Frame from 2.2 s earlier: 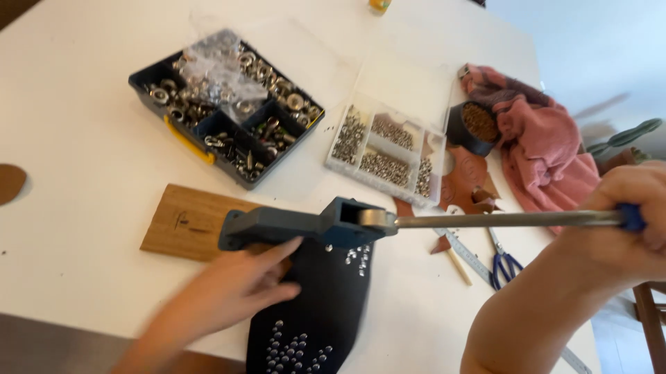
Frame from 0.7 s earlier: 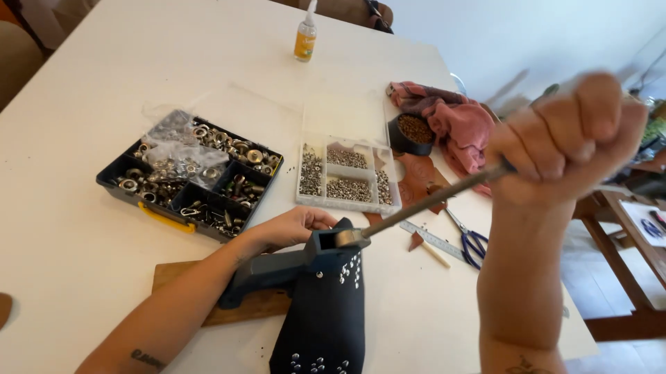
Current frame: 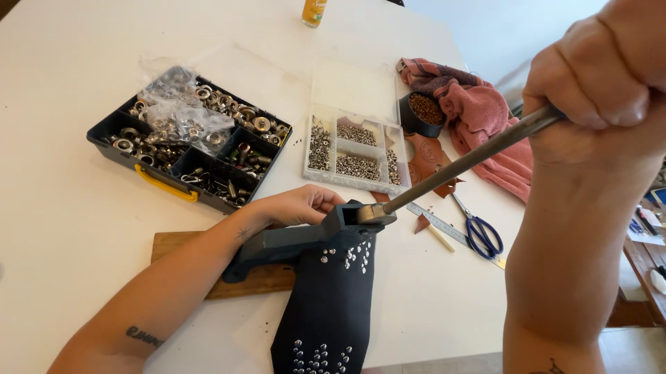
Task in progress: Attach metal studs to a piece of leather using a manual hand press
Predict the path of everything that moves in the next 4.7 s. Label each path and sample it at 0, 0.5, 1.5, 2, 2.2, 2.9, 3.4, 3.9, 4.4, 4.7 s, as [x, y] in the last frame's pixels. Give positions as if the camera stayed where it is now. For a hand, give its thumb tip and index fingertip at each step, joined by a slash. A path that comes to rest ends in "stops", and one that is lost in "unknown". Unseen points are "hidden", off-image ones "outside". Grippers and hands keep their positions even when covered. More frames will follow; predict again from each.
metal hand press lever: [494, 144] [501, 167] [481, 201] [491, 139] [487, 139] hidden hidden [500, 176] [488, 191] [484, 201]
left hand: [335, 227]/[350, 217] [333, 227]/[345, 218] [338, 222]/[342, 220] [335, 231]/[344, 221] [333, 232]/[340, 223] [332, 232]/[339, 223] [332, 233]/[342, 225] [331, 233]/[337, 224] [334, 232]/[341, 236] [335, 230]/[342, 235]
right hand: [648, 40]/[664, 82] [632, 111]/[642, 131] [624, 171]/[619, 191] outside outside unknown

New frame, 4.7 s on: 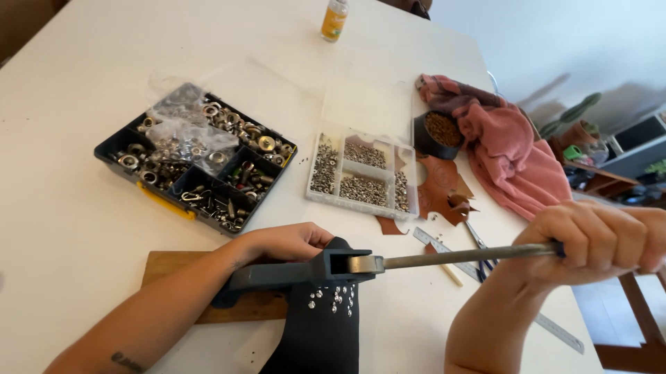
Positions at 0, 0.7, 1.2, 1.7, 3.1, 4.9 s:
black studded leather piece: [322, 330] [319, 335] [316, 339] [314, 341] [320, 337] [312, 347]
metal hand press lever: [489, 253] [472, 230] [483, 217] hidden [505, 232] hidden
left hand: [332, 263]/[340, 268] [332, 269]/[339, 265] [330, 266]/[328, 265] [331, 267]/[328, 265] [332, 263]/[335, 267] [332, 278]/[335, 280]
right hand: [650, 253]/[645, 273] outside outside unknown

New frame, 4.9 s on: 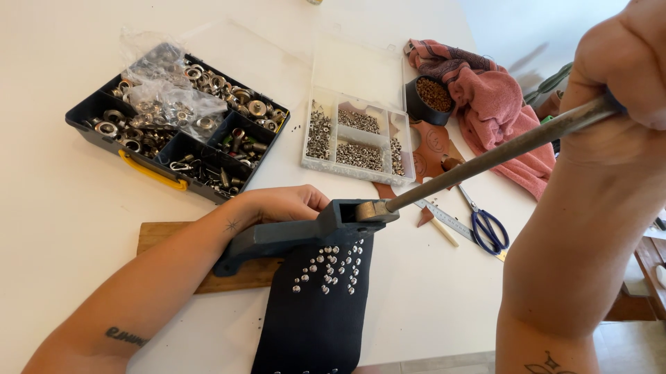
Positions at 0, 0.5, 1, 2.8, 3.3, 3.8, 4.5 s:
metal hand press lever: hidden hidden [515, 180] [527, 160] hidden hidden [513, 192]
left hand: [334, 234]/[336, 236] [330, 230]/[338, 233] [332, 227]/[331, 234] [339, 215]/[323, 215] [338, 217]/[321, 217] [337, 220]/[318, 215] [331, 228]/[337, 236]

